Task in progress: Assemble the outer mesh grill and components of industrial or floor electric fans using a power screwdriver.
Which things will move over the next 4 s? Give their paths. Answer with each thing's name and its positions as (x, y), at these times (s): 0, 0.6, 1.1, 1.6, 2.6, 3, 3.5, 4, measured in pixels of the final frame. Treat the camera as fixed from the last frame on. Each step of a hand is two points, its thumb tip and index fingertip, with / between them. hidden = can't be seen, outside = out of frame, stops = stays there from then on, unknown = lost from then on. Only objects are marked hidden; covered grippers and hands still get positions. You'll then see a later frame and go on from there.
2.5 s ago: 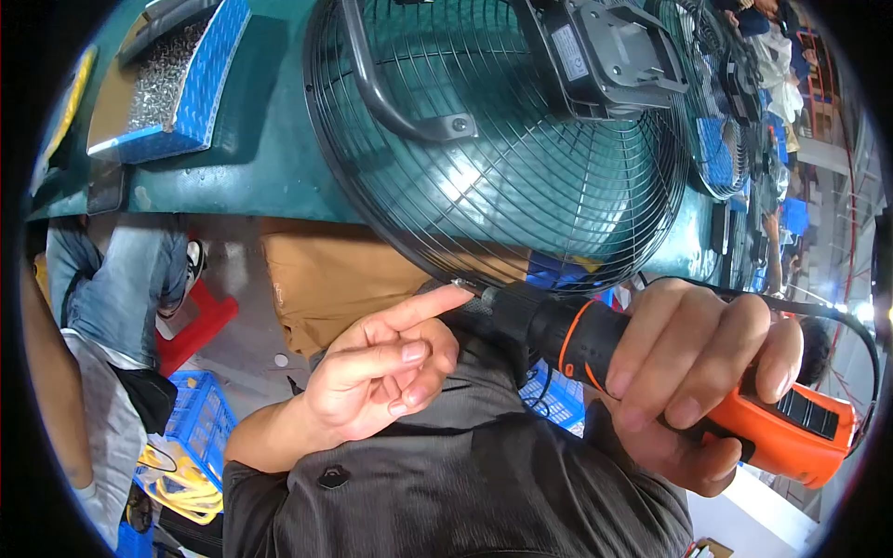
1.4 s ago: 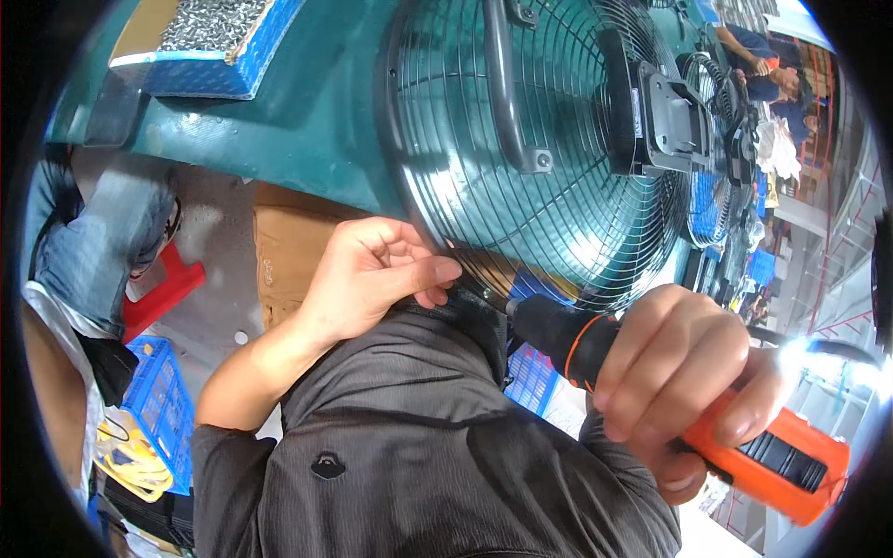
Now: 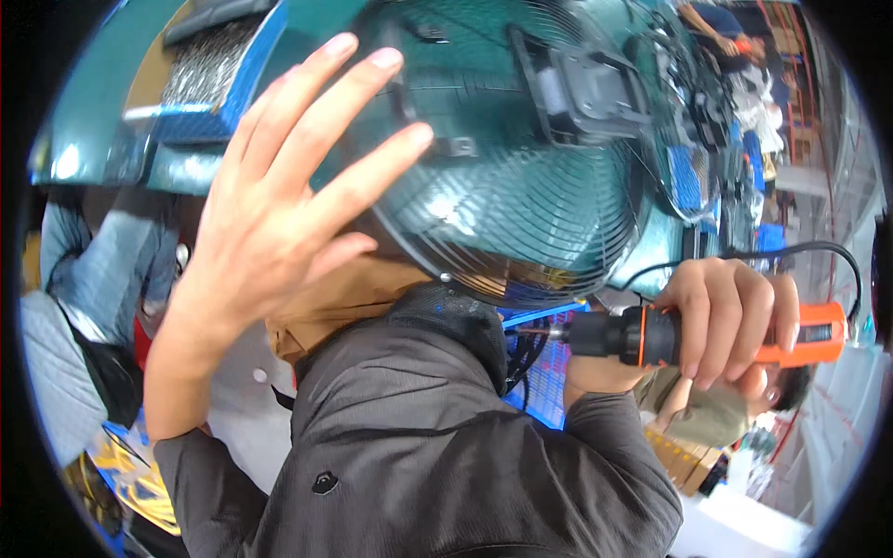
orange and black power screwdriver: (691, 336) (714, 359) (692, 292) (667, 306) (683, 388) (644, 396) (642, 392) (612, 417)
small silver screw: hidden hidden hidden hidden (432, 347) (443, 353) (455, 345) (475, 317)
left hand: (347, 235)/(406, 130) (451, 312)/(447, 243) (253, 119)/(246, 52) (165, 98)/(166, 85) (422, 345)/(448, 338) (430, 350)/(463, 348) (442, 342)/(475, 344) (439, 316)/(462, 318)
right hand: (752, 389)/(787, 343) (698, 326)/(716, 319) (675, 255)/(698, 261) (643, 257)/(677, 261) (744, 416)/(761, 369) (714, 441)/(738, 384) (706, 439)/(736, 384) (622, 490)/(681, 447)

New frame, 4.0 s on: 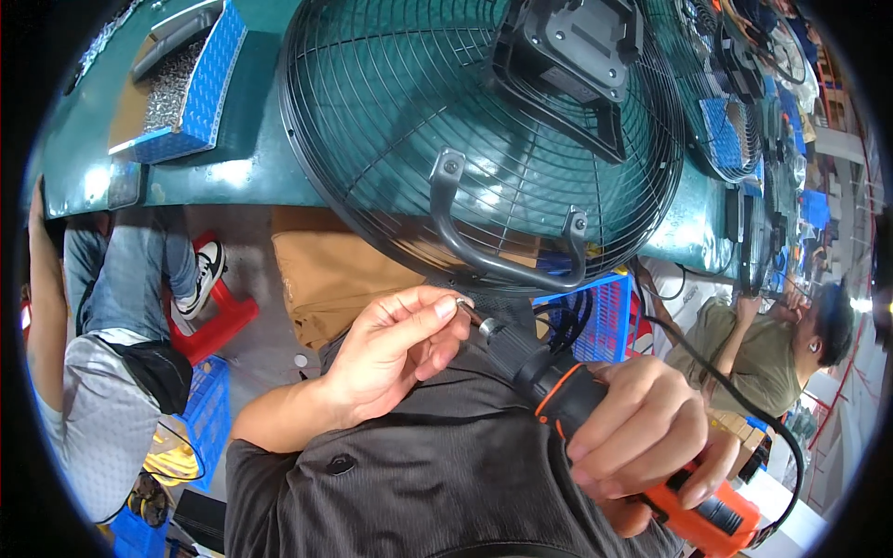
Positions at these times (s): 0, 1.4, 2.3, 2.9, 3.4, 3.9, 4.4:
orange and black power screwdriver: (614, 432) (544, 408) (655, 287) (734, 237) (717, 277) (714, 259) (695, 279)
black round fan grill with motor mount and handle: (486, 119) (486, 119) (489, 95) (461, 73) (463, 84) stops
left hand: (440, 301)/(467, 302) (409, 262)/(396, 263) (326, 214)/(341, 249) (445, 269)/(457, 288) (128, 94)/(126, 74) (147, 126)/(140, 115) (146, 122)/(146, 109)
right hand: (613, 522)/(690, 484) (503, 506)/(583, 490) (633, 283)/(634, 264) (721, 213)/(729, 205) (698, 236)/(724, 232) (699, 225)/(712, 223) (674, 227)/(711, 229)

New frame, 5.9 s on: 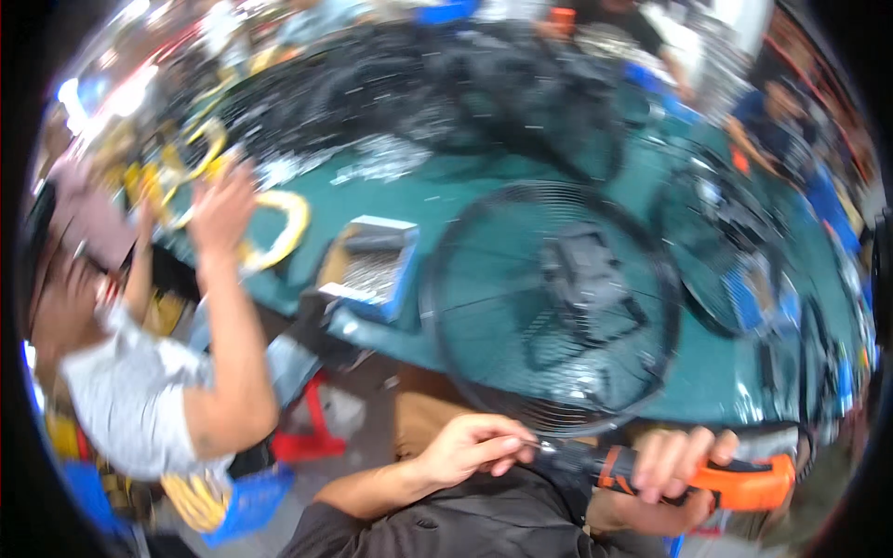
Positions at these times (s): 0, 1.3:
orange and black power screwdriver: (670, 474) (618, 490)
right hand: (713, 494)/(727, 451) (623, 537)/(665, 491)

